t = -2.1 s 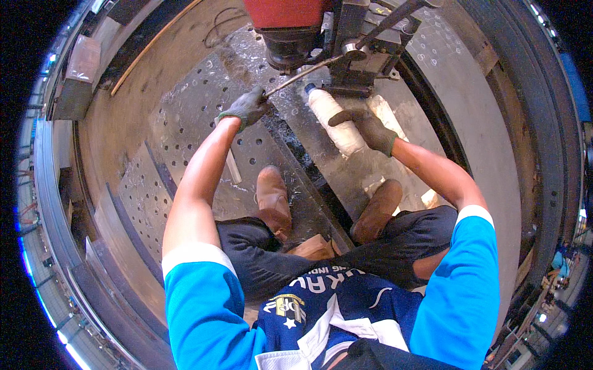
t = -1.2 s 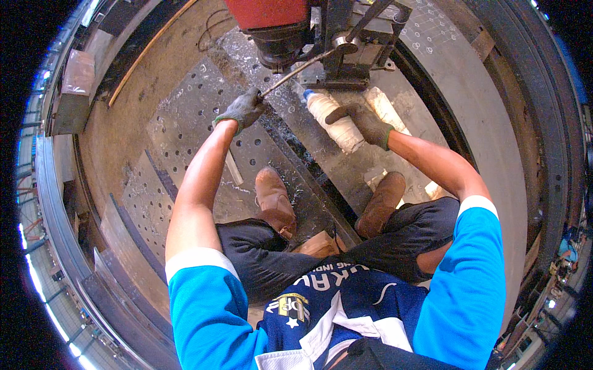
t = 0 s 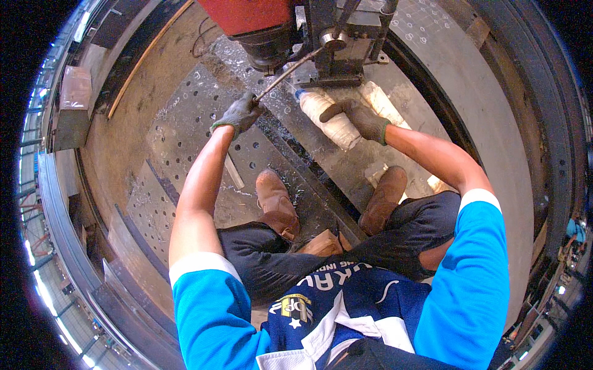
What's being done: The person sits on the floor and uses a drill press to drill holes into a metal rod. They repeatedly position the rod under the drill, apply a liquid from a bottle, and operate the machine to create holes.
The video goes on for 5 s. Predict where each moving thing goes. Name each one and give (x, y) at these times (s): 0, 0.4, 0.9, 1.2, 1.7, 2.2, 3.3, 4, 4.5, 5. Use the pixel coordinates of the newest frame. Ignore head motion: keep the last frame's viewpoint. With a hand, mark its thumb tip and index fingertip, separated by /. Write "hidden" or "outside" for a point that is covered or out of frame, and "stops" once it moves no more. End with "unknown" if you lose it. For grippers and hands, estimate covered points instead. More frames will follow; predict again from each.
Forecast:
metal drill press feed lever: (293, 68) (293, 68) (294, 68) (294, 68) (295, 68) (296, 68) (302, 69) (312, 68) stops
left hand: (262, 107)/(256, 100) (262, 106)/(255, 99) (264, 106)/(255, 102) (265, 105)/(255, 102) (266, 107)/(256, 103) (265, 108)/(257, 103) (268, 108)/(261, 104) (273, 108)/(270, 101) stops
right hand: (328, 119)/(322, 120) (330, 119)/(323, 120) (332, 115)/(322, 119) (332, 113)/(323, 120) (331, 116)/(323, 120) (331, 111)/(322, 118) (333, 103)/(323, 117) (329, 108)/(321, 113) (331, 102)/(321, 112) (333, 101)/(323, 111)

